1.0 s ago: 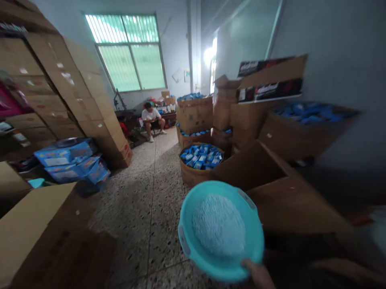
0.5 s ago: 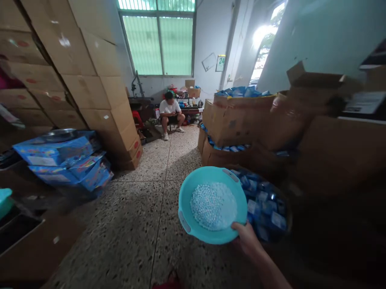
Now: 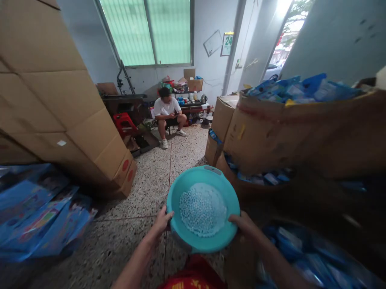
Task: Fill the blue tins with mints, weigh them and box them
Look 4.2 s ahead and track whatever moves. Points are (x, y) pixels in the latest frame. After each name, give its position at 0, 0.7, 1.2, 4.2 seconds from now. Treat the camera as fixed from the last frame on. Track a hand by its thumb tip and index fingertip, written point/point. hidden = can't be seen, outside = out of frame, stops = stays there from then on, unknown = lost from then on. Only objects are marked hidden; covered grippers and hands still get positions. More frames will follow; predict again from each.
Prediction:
teal plastic basin: (203, 208) (184, 135) (195, 115) (252, 135)
left hand: (177, 211)/(173, 208) (173, 138)/(173, 137) (187, 114)/(188, 114) (260, 154)/(264, 158)
right hand: (227, 219)/(223, 216) (194, 136)/(194, 137) (201, 116)/(202, 117) (250, 141)/(249, 142)

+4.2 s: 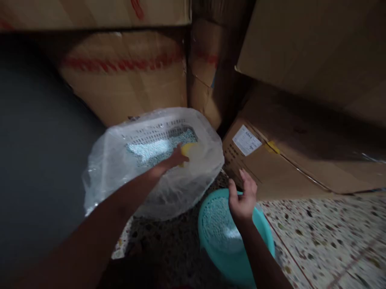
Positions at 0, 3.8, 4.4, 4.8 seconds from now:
yellow scoop bowl: (188, 152) (204, 141) (180, 142) (190, 158)
left hand: (188, 161)/(183, 145) (196, 160)/(197, 131) (184, 146)/(178, 136) (188, 165)/(196, 155)
right hand: (232, 180)/(237, 168) (244, 205)/(245, 202) (204, 149)/(216, 145) (205, 150)/(215, 146)

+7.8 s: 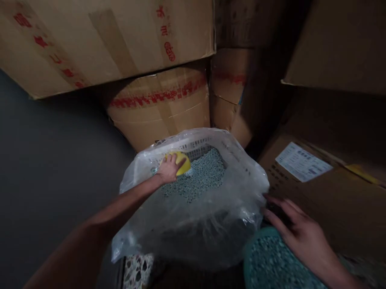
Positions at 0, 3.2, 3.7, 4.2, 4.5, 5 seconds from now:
yellow scoop bowl: (177, 164) (306, 256) (328, 288) (192, 155) (189, 168) (222, 177)
left hand: (177, 176)/(186, 162) (313, 283)/(303, 236) outside (192, 168)/(185, 147) (198, 168)/(194, 159) (223, 185)/(226, 172)
right hand: (264, 209)/(260, 198) outside/(332, 282) outside/(333, 276) (310, 260)/(313, 243) (231, 173)/(239, 163) (228, 176)/(234, 168)

